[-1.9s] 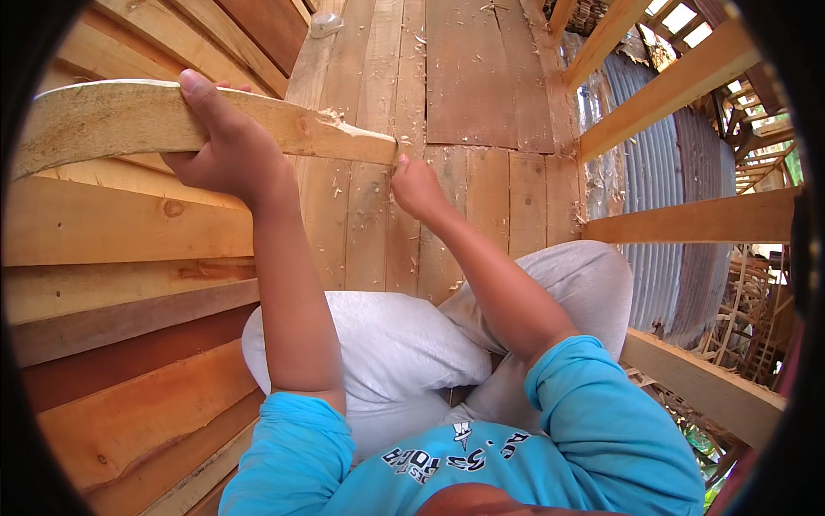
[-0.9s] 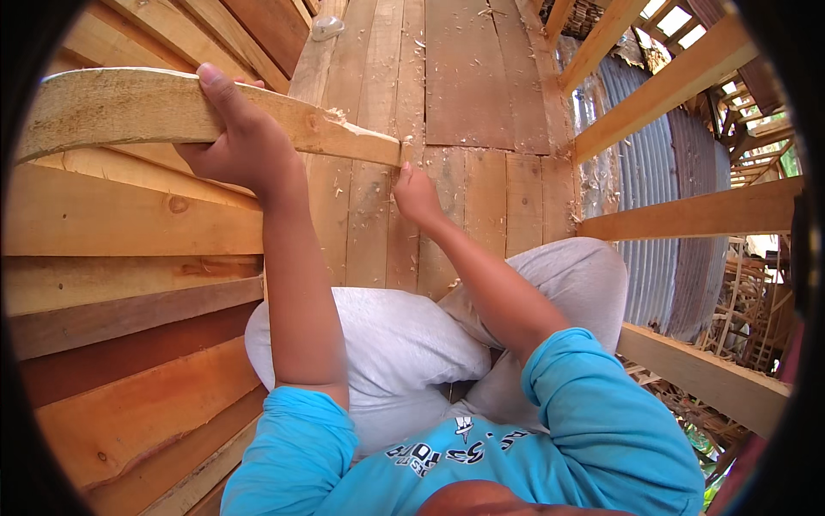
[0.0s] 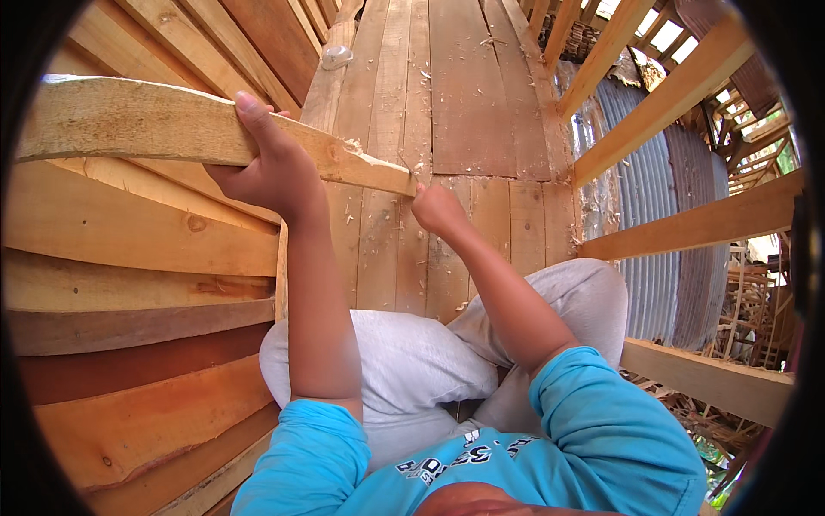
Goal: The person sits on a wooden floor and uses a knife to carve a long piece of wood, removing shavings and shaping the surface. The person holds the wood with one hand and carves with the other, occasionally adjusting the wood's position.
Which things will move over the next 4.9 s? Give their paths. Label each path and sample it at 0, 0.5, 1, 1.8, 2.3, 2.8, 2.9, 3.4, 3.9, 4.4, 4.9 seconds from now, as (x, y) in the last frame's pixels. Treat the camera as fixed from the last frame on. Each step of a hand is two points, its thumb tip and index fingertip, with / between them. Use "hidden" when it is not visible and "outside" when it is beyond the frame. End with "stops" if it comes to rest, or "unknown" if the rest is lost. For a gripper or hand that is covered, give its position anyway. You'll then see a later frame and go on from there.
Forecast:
long tapered wooden plank: (219, 130) (222, 139) (200, 153) (203, 150) (212, 144) (215, 147) (214, 146) (217, 143) (221, 143) (205, 146) (201, 141)
small carving knife: (415, 182) (422, 161) (423, 182) (418, 174) (441, 164) (444, 152) (447, 157) (423, 162) (432, 161) (455, 139) (460, 141)
left hand: (244, 91)/(228, 108) (246, 101)/(225, 121) (218, 110)/(204, 125) (220, 108)/(209, 127) (234, 100)/(219, 120) (231, 105)/(215, 124) (232, 104)/(216, 121) (237, 102)/(219, 118) (241, 100)/(226, 117) (225, 100)/(210, 120) (223, 83)/(212, 102)
right hand: (418, 181)/(428, 201) (430, 171)/(426, 190) (421, 177)/(422, 203) (419, 175)/(428, 203) (440, 168)/(436, 194) (440, 163)/(441, 176) (442, 168)/(444, 175) (426, 168)/(434, 194) (437, 162)/(441, 183) (462, 163)/(465, 149) (479, 177)/(467, 146)

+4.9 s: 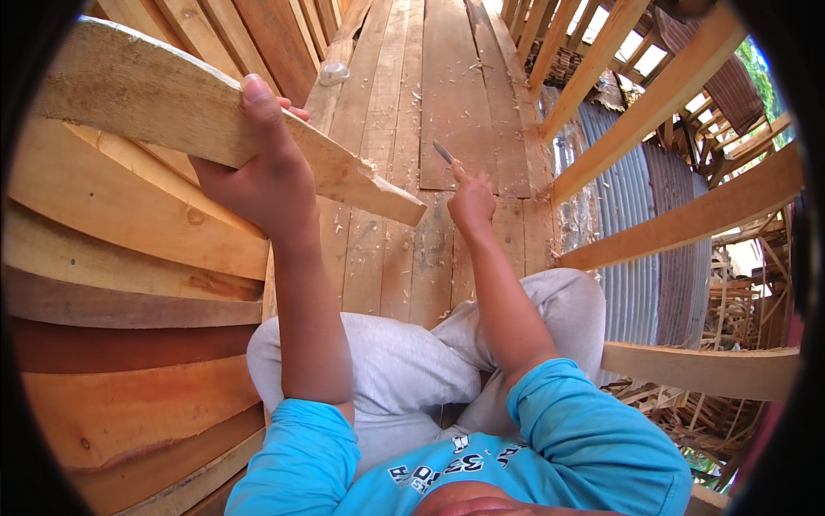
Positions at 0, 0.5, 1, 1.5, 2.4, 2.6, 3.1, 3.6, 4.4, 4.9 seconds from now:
long tapered wooden plank: (228, 124) (205, 120) (199, 131) (188, 135) (167, 136) (156, 152) (152, 154) (165, 144) (246, 121) (264, 120)
small carving knife: (449, 159) (469, 155) (464, 158) (424, 178) (441, 220) (441, 209) (426, 168) (528, 165) (453, 159) (391, 170)
left hand: (260, 74)/(241, 91) (240, 72)/(224, 92) (234, 79)/(216, 96) (220, 82)/(216, 101) (200, 87)/(189, 97) (182, 100)/(179, 114) (175, 97)/(182, 112) (191, 93)/(188, 103) (282, 78)/(270, 94) (301, 94)/(290, 108)
right hand: (465, 194)/(454, 164) (461, 182)/(478, 150) (453, 182)/(477, 154) (431, 204)/(434, 194) (462, 222)/(464, 215) (461, 221)/(462, 217) (442, 207)/(439, 173) (521, 190)/(527, 160) (463, 180)/(463, 188) (395, 193)/(398, 214)

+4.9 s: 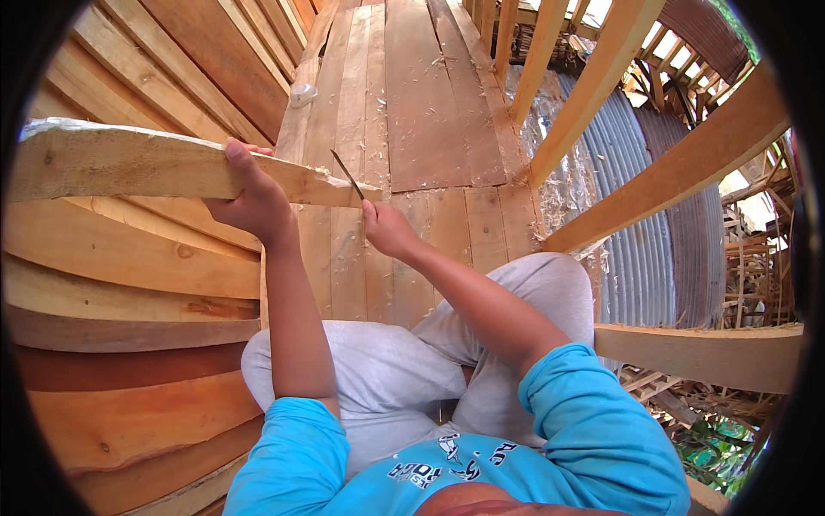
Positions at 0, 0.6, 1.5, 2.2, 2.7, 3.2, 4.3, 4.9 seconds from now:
long tapered wooden plank: (209, 170) (233, 167) (220, 188) (223, 184) (222, 187) (226, 180) (232, 165) (243, 162)
small carving knife: (353, 183) (378, 196) (341, 188) (341, 187) (323, 179) (347, 181) (353, 192) (356, 178)
left hand: (230, 144)/(231, 154) (267, 157)/(258, 143) (246, 183)/(246, 144) (253, 175)/(244, 154) (255, 176)/(246, 156) (263, 174)/(247, 152) (257, 153)/(248, 144) (279, 141)/(275, 149)

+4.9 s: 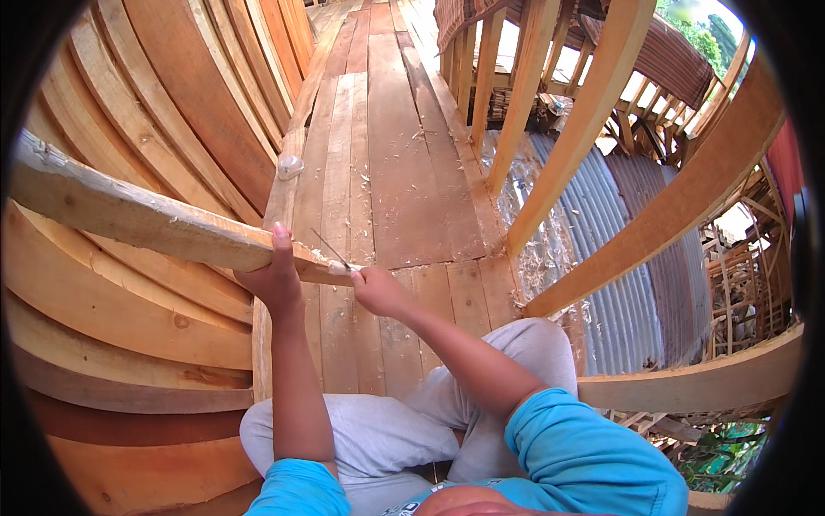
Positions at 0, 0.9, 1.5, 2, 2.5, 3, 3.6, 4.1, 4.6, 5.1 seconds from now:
long tapered wooden plank: (239, 246) (224, 243) (234, 246) (228, 254) (226, 254) (216, 254) (218, 256) (219, 259) (220, 266) (228, 261)
small carving knife: (340, 258) (362, 269) (324, 260) (319, 266) (314, 260) (333, 265) (345, 267) (331, 269) (315, 265) (317, 257)
left hand: (272, 228)/(268, 235) (283, 232)/(268, 234) (294, 253)/(272, 244) (280, 247)/(262, 243) (274, 242)/(260, 242) (253, 239)/(248, 240) (252, 236)/(243, 238) (253, 235)/(240, 238) (251, 238)/(235, 241) (257, 232)/(234, 237)
right hand: (350, 277)/(358, 292) (367, 280)/(376, 291) (344, 279)/(355, 296) (347, 284)/(361, 300) (341, 281)/(357, 303) (350, 283)/(361, 299) (354, 282)/(365, 299) (348, 283)/(359, 299) (339, 283)/(349, 298) (338, 280)/(346, 297)

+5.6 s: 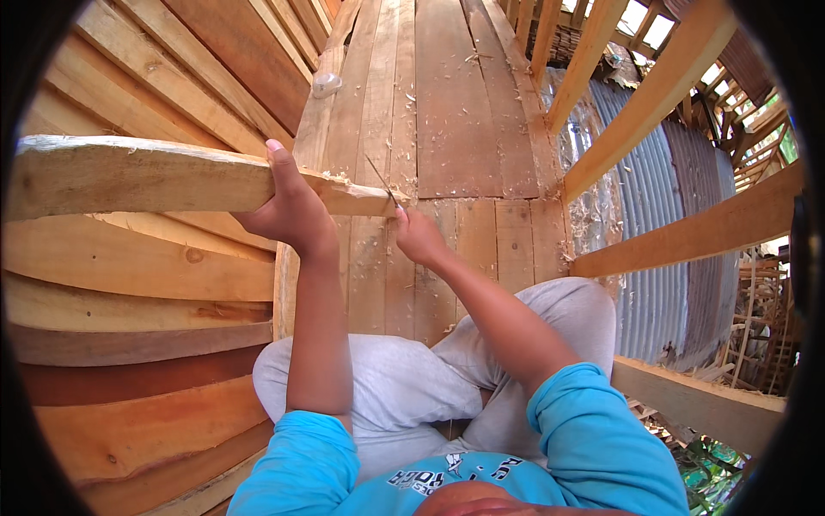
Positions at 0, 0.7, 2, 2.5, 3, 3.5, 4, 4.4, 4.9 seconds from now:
long tapered wooden plank: (239, 182) (240, 184) (237, 187) (231, 187) (234, 165) (235, 167) (250, 171) (246, 162) (240, 157)
small carving knife: (387, 188) (375, 196) (375, 194) (386, 188) (399, 197) (370, 189) (406, 216) (379, 191) (399, 207)
left hand: (273, 143)/(238, 158) (269, 150)/(237, 162) (267, 146)/(231, 160) (262, 149)/(231, 162) (286, 145)/(262, 147) (303, 169)/(285, 162) (325, 188)/(309, 166) stops
right hand: (394, 210)/(399, 223) (379, 215)/(384, 227) (391, 214)/(395, 228) (395, 212)/(399, 225) (405, 213)/(413, 229) (389, 213)/(400, 231) (410, 227)/(419, 239) (394, 217)/(401, 242) (404, 224)/(412, 240)

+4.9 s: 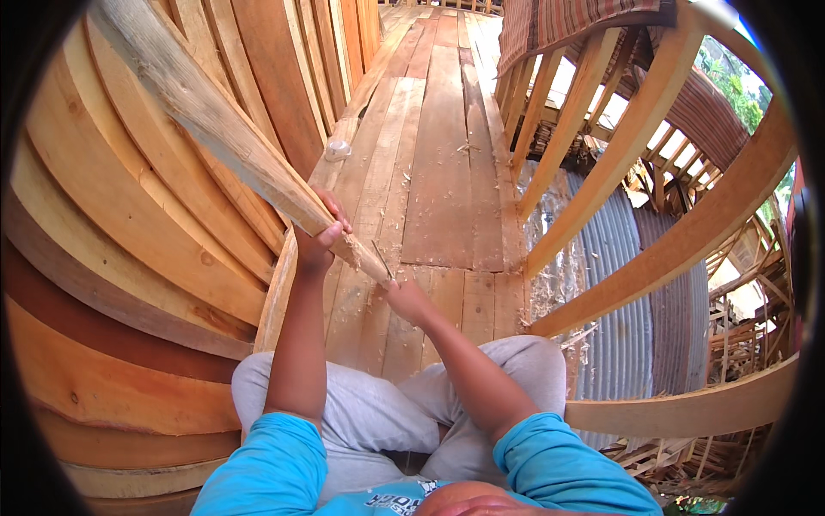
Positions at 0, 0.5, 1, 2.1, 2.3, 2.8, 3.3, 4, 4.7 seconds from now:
long tapered wooden plank: (281, 187) (285, 172) (300, 169) (253, 200) (259, 203) (256, 200) (252, 206) (265, 204) (258, 199)
small carving knife: (384, 264) (388, 271) (398, 271) (347, 245) (374, 255) (369, 256) (350, 250) (378, 256) (365, 250)
left hand: (339, 226)/(330, 209) (346, 222)/(335, 205) (351, 214)/(339, 198) (296, 202)/(283, 197) (298, 201)/(285, 197) (294, 194)/(292, 198) (294, 199)/(278, 196) (307, 202)/(293, 199) (303, 202)/(292, 203)
right hand: (386, 278)/(391, 294) (392, 280)/(391, 302) (400, 282)/(407, 300) (364, 269)/(370, 283) (382, 274)/(389, 290) (377, 272)/(381, 286) (367, 269)/(373, 286) (385, 272)/(395, 288) (377, 267)/(379, 283)

